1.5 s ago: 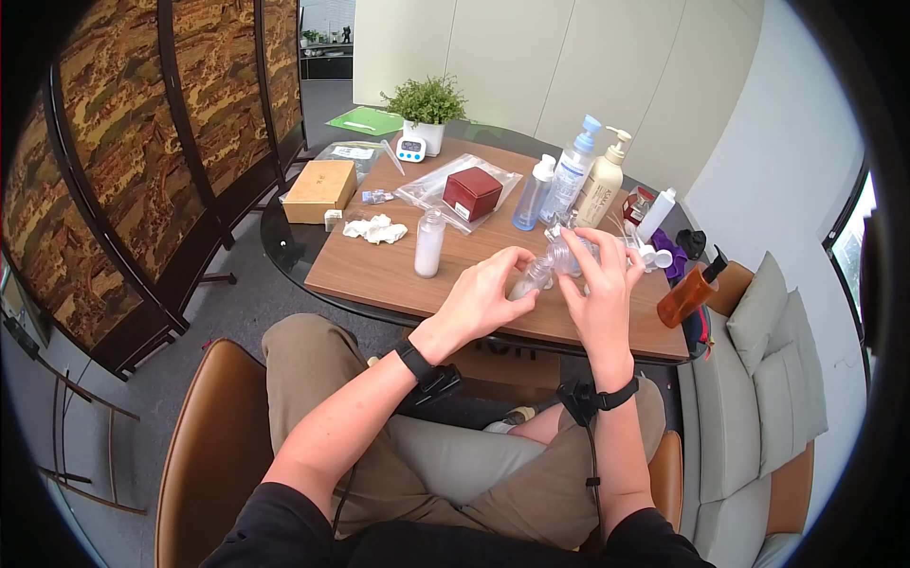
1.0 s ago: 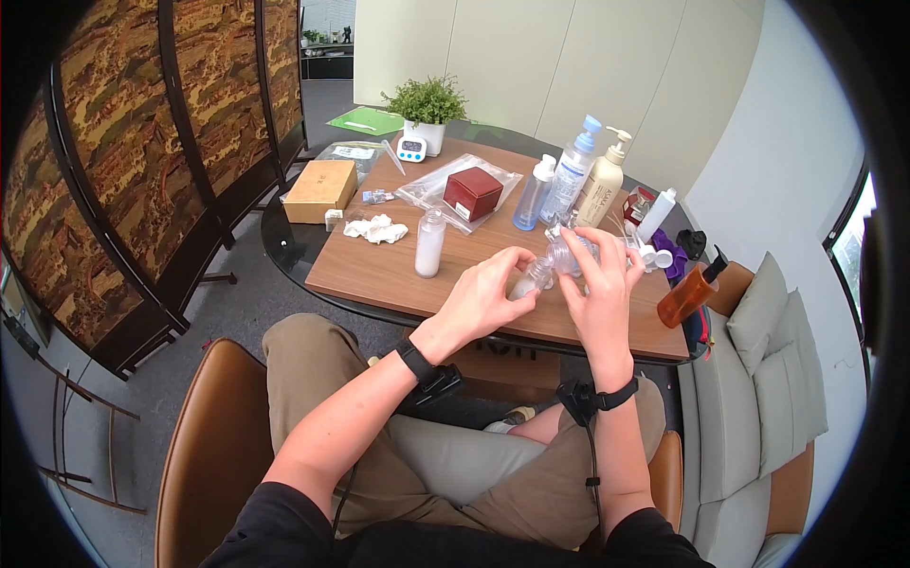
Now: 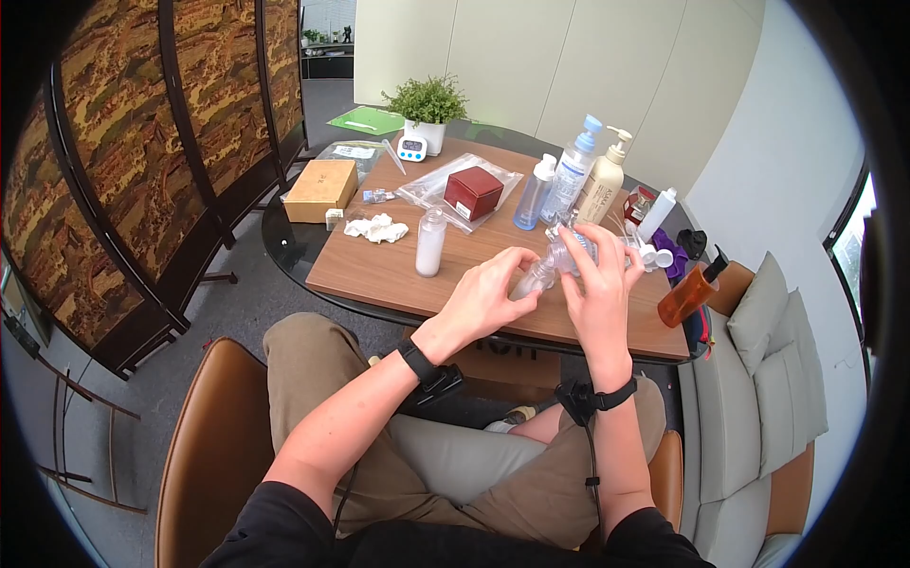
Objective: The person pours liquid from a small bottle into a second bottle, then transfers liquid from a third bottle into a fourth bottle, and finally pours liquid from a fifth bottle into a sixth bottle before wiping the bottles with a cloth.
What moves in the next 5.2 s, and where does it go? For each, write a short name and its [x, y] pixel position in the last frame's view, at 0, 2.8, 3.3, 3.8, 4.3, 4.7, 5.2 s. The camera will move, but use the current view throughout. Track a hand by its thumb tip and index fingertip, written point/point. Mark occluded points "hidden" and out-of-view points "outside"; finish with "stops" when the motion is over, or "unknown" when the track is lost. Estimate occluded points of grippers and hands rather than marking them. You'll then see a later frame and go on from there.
wide-mouthed clear jar: [572, 251] [576, 252] [576, 252] [576, 252] [576, 251] [570, 250] [553, 248]
right hand: [570, 275]/[564, 230] [578, 272]/[569, 234] [579, 272]/[569, 233] [580, 272]/[570, 234] [579, 271]/[569, 234] [576, 268]/[561, 233] [570, 265]/[543, 229]

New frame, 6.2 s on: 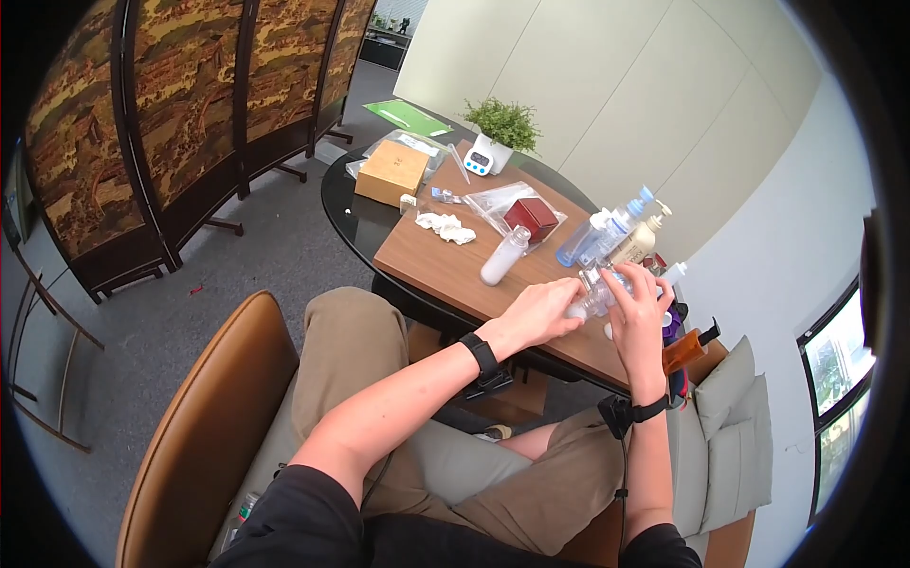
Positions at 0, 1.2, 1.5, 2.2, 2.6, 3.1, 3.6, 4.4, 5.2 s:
wide-mouthed clear jar: [609, 293] [610, 293] [615, 303] [565, 293] [559, 288] [552, 282] stops
small clear bottle: [582, 307] [582, 306] [583, 305] [578, 253] [581, 257] [602, 296] [630, 313] [650, 321] [632, 311]
left hand: [578, 321]/[577, 296] [576, 321]/[577, 295] [577, 316]/[576, 291] [581, 268]/[577, 234] [580, 273]/[586, 235] [599, 306]/[594, 272] [617, 312]/[622, 274] [602, 314]/[595, 286] [590, 321]/[586, 291]
right hand: [617, 305]/[606, 272] [614, 310]/[611, 274] [607, 314]/[625, 281] [552, 291]/[569, 278] [564, 305]/[582, 283] [606, 310]/[615, 279] [635, 311]/[634, 294] [650, 316]/[656, 303] [617, 321]/[630, 296]

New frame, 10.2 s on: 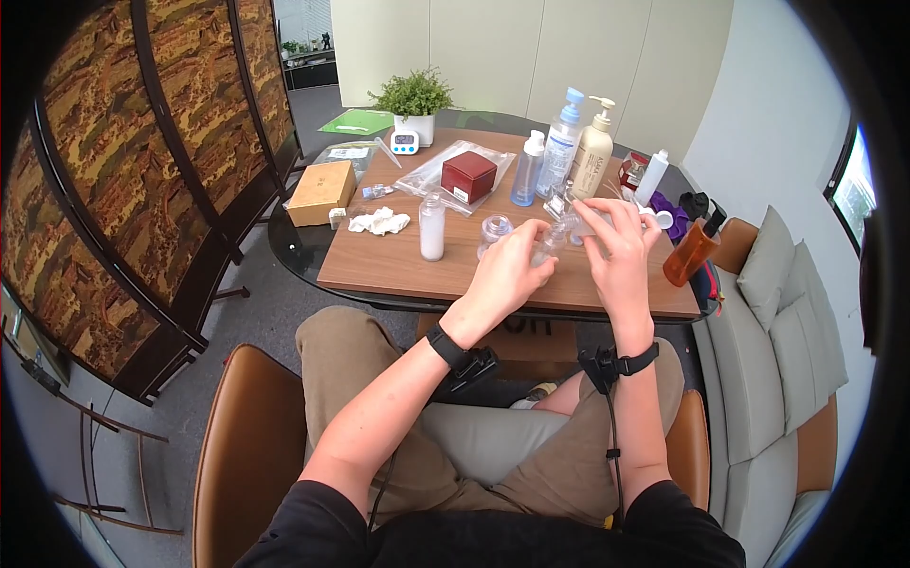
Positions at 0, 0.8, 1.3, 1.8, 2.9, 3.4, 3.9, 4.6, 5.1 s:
small clear bottle: hidden hidden [580, 222] [570, 226] [558, 226] stops

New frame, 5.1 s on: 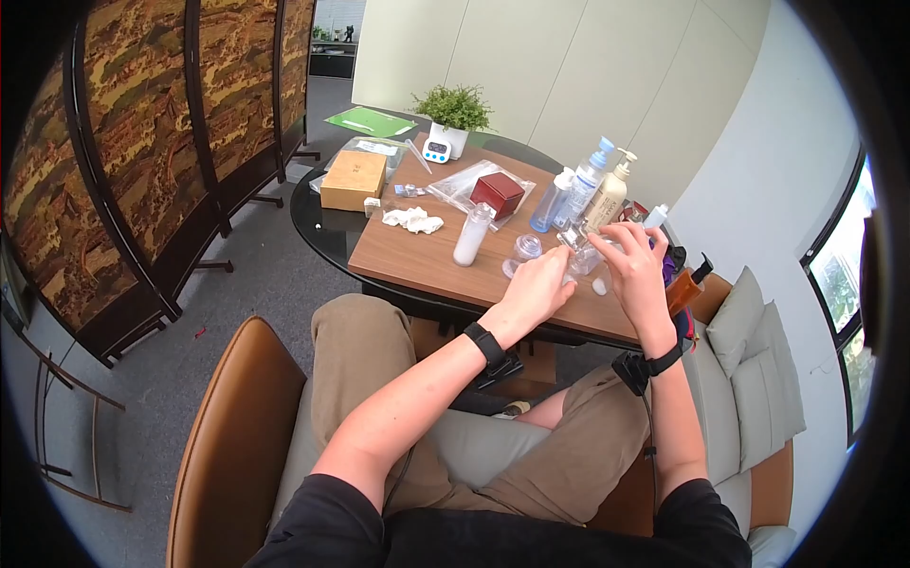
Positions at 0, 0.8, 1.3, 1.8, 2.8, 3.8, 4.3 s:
small clear bottle: [593, 253] [605, 259] [590, 262] [585, 266] [585, 266] [584, 269] [607, 259]
small clear bottle: [570, 270] [574, 267] [572, 269] [570, 269] [642, 297] stops
left hand: [570, 285]/[566, 257] [571, 284]/[567, 257] [572, 284]/[568, 255] [571, 285]/[568, 255] [597, 257]/[594, 224] [591, 267]/[589, 231] [611, 267]/[602, 239]
right hand: [610, 261]/[594, 238] [595, 273]/[607, 243] [582, 270]/[591, 250] [608, 276]/[612, 256] [632, 302]/[649, 288] [654, 294]/[660, 286] [632, 293]/[640, 274]

